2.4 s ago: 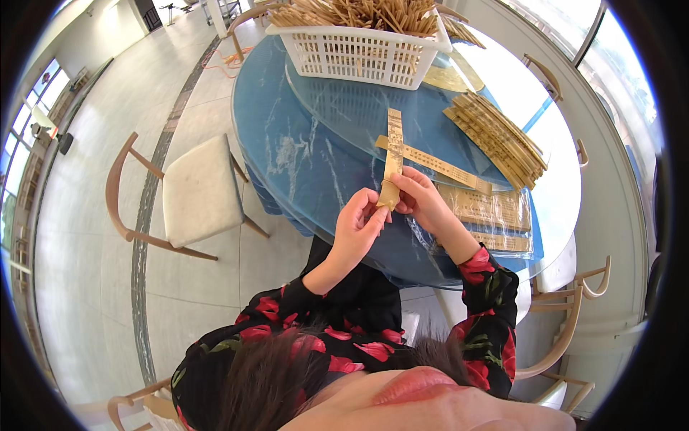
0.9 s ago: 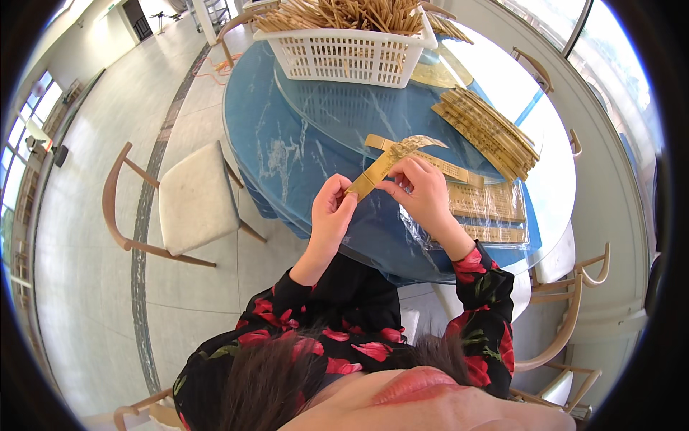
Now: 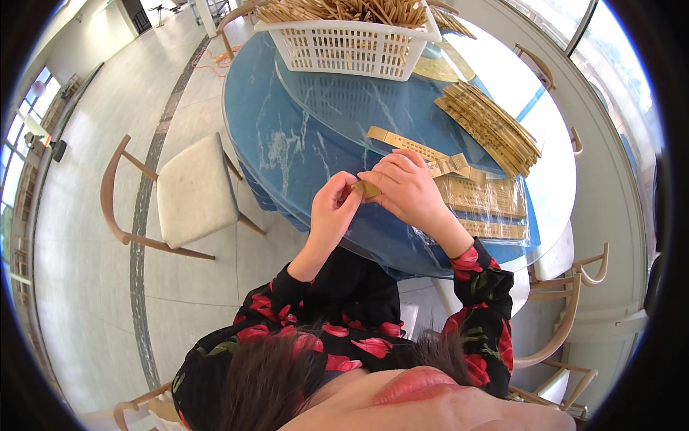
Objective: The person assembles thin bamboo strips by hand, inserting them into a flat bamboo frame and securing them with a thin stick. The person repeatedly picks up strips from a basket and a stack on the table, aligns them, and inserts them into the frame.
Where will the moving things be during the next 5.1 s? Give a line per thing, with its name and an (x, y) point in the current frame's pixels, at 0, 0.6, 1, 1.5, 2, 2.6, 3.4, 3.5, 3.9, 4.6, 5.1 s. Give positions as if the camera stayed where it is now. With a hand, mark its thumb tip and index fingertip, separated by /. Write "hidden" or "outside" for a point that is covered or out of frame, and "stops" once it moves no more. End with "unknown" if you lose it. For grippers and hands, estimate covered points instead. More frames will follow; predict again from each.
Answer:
gold paper chopstick sleeve: (436, 168) (436, 185) (428, 175) (435, 178) (385, 177) (366, 188) (377, 188) (379, 185) (375, 191) (360, 160) (297, 125)
pair of bamboo chopsticks: hidden hidden hidden hidden hidden hidden hidden hidden hidden (419, 48) (399, 135)
left hand: (360, 188)/(358, 193) (350, 188)/(359, 186) (353, 193)/(357, 196) (357, 192)/(352, 192) (351, 192)/(347, 191) (353, 197)/(345, 198) (360, 203)/(350, 201) (359, 202)/(350, 201) (361, 199)/(353, 201) (329, 190)/(329, 189) (283, 159)/(282, 154)
right hand: (371, 200)/(364, 175) (368, 204)/(364, 178) (369, 206)/(362, 183) (370, 206)/(364, 179) (369, 168)/(365, 136) (306, 20)/(310, 17) outside outside (323, 17)/(330, 10) outside (391, 90)/(380, 99)

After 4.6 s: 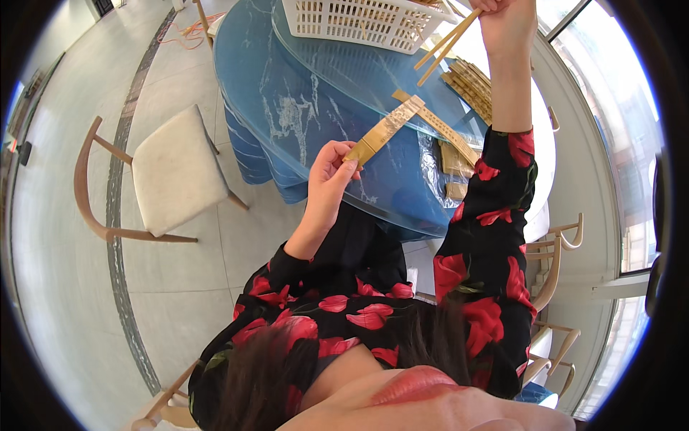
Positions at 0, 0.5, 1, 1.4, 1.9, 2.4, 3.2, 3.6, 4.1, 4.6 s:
gold paper chopstick sleeve: (385, 128) (326, 89) (369, 112) (367, 116) (364, 142) (357, 131) (349, 130) (358, 131) (352, 123) (336, 99)
pair of bamboo chopsticks: (458, 32) (431, 107) (380, 201) (383, 198) (409, 210) (415, 206) (406, 227) (386, 196) (387, 226) (387, 203)
left hand: (353, 158)/(353, 156) (309, 124)/(307, 119) (349, 148)/(348, 148) (359, 165)/(355, 162) (366, 164)/(392, 167) (365, 159)/(381, 155) (355, 154)/(372, 148) (362, 162)/(369, 161) (358, 150)/(360, 156) (346, 122)/(341, 136)
right hand: outside (429, 65)/(415, 72) (358, 168)/(354, 167) (368, 163)/(366, 161) (392, 187)/(387, 186) (405, 170)/(393, 180) (394, 196)/(373, 208) (389, 193)/(369, 195) (376, 186)/(360, 196) (397, 166)/(377, 159)

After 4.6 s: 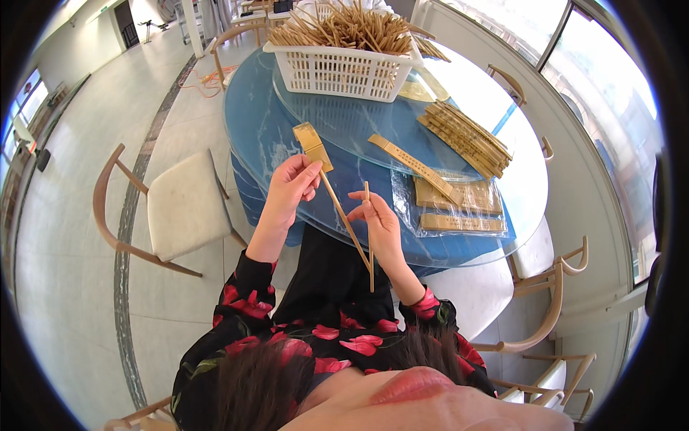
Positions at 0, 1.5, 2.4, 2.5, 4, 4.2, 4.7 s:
gold paper chopstick sleeve: (310, 141) (360, 145) (323, 119) (313, 117) (335, 149) (355, 154) (471, 131)
pair of bamboo chopsticks: (358, 232) (341, 242) (337, 232) (335, 230) (356, 236) hidden hidden
left hand: (318, 161)/(315, 172) (350, 182)/(354, 185) (319, 124)/(347, 139) (310, 122)/(337, 136) (354, 202)/(370, 211) (389, 221)/(400, 212) (361, 311)/(371, 309)
right hand: (367, 199)/(351, 194) (359, 190)/(351, 185) (341, 212)/(325, 227) (339, 221)/(322, 235) (351, 245)/(355, 245) (388, 230)/(387, 235) (501, 150)/(505, 146)

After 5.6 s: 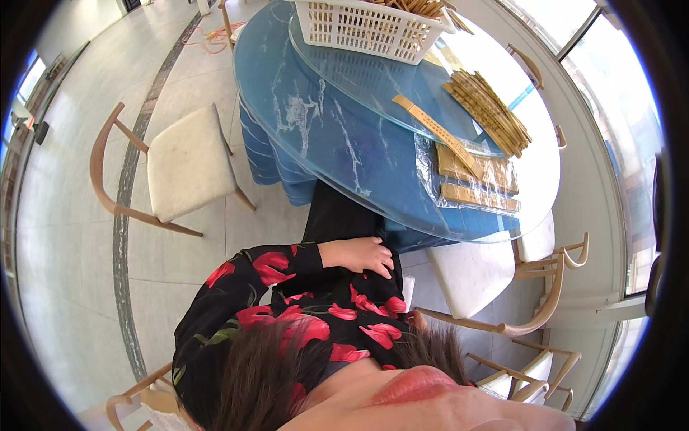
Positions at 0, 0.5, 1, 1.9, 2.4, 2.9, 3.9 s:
black smartphone: hidden hidden hidden hidden (471, 291) (465, 262) hidden
left hand: (366, 271)/(388, 277) (365, 276)/(395, 282) (371, 276)/(392, 275) (371, 275)/(384, 271) (373, 270)/(381, 267) (349, 210)/(368, 204) outside
right hand: (397, 325)/(397, 320) (395, 313)/(396, 309) (390, 309)/(398, 303) (397, 317)/(400, 309) (481, 299)/(479, 300) (473, 273)/(477, 273) (424, 117)/(417, 108)

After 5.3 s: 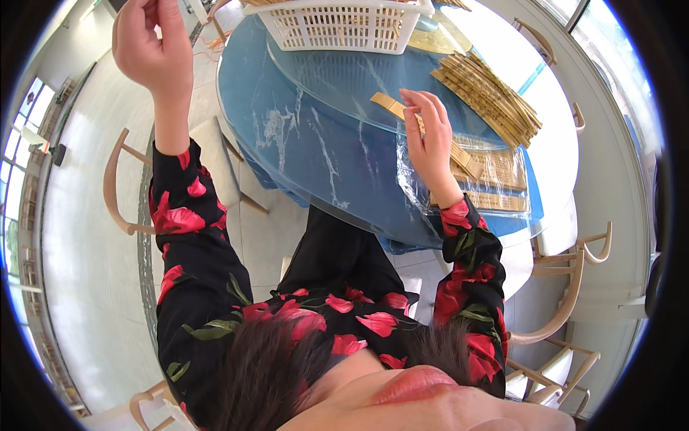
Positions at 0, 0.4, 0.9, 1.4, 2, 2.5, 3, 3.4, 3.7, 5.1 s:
pair of bamboo chopsticks: hidden (346, 139) (377, 145) (471, 137) (476, 140) (479, 141) (486, 124) (479, 92) (483, 104) (452, 113)
gold paper chopstick sleeve: (420, 124) (420, 124) (420, 124) (434, 134) (443, 135) (446, 129) (451, 126) (405, 54) (450, 100) (383, 63)
left hand: outside (298, 121)/(308, 114) (325, 89)/(328, 126) (418, 121)/(425, 110) (415, 120)/(423, 116) (416, 119)/(423, 112) (415, 111)/(420, 109) (376, 69)/(376, 62) (402, 90)/(398, 86) (373, 63)/(378, 58)
right hand: (403, 114)/(406, 93) (351, 158)/(350, 137) (362, 151)/(366, 148) (507, 101)/(486, 117) (512, 103)/(498, 119) (511, 102)/(500, 117) (497, 93)/(488, 113) (454, 91)/(468, 86) (463, 90)/(463, 85) (445, 91)/(430, 94)

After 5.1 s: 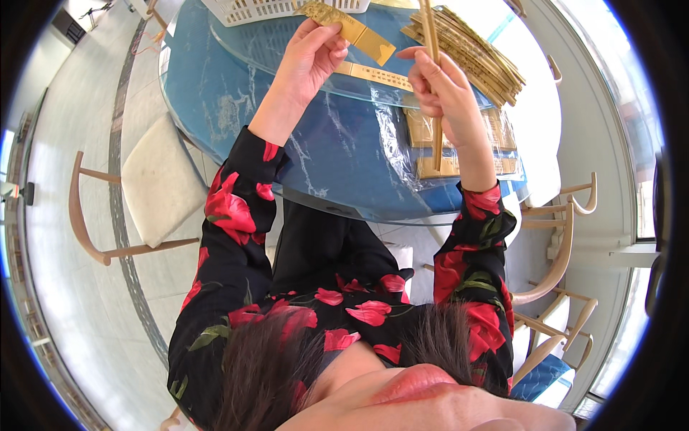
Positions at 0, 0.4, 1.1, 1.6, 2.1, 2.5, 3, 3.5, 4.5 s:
pair of bamboo chopsticks: (435, 75) (424, 79) (440, 79) (426, 87) (426, 87) (429, 59) (421, 82) (411, 100) (358, 123)
gold paper chopstick sleeve: (344, 25) (350, 30) (384, 43) (324, 56) (329, 56) (304, 55) (305, 49) (328, 56) (241, 65)
left hand: (332, 26)/(339, 20) (349, 33)/(348, 25) (384, 79)/(366, 70) (388, 93)/(398, 70) (387, 94)/(404, 73) (367, 69)/(379, 48) (358, 66)/(372, 45) (369, 85)/(392, 66) (279, 24)/(314, 26)
right hand: (424, 51)/(406, 55) (398, 70)/(397, 68) (413, 71)/(416, 71) (401, 82)/(401, 84) (400, 83)/(398, 83) (426, 67)/(412, 69) (421, 86)/(411, 81) (412, 97)/(390, 81) (335, 80)/(326, 96)

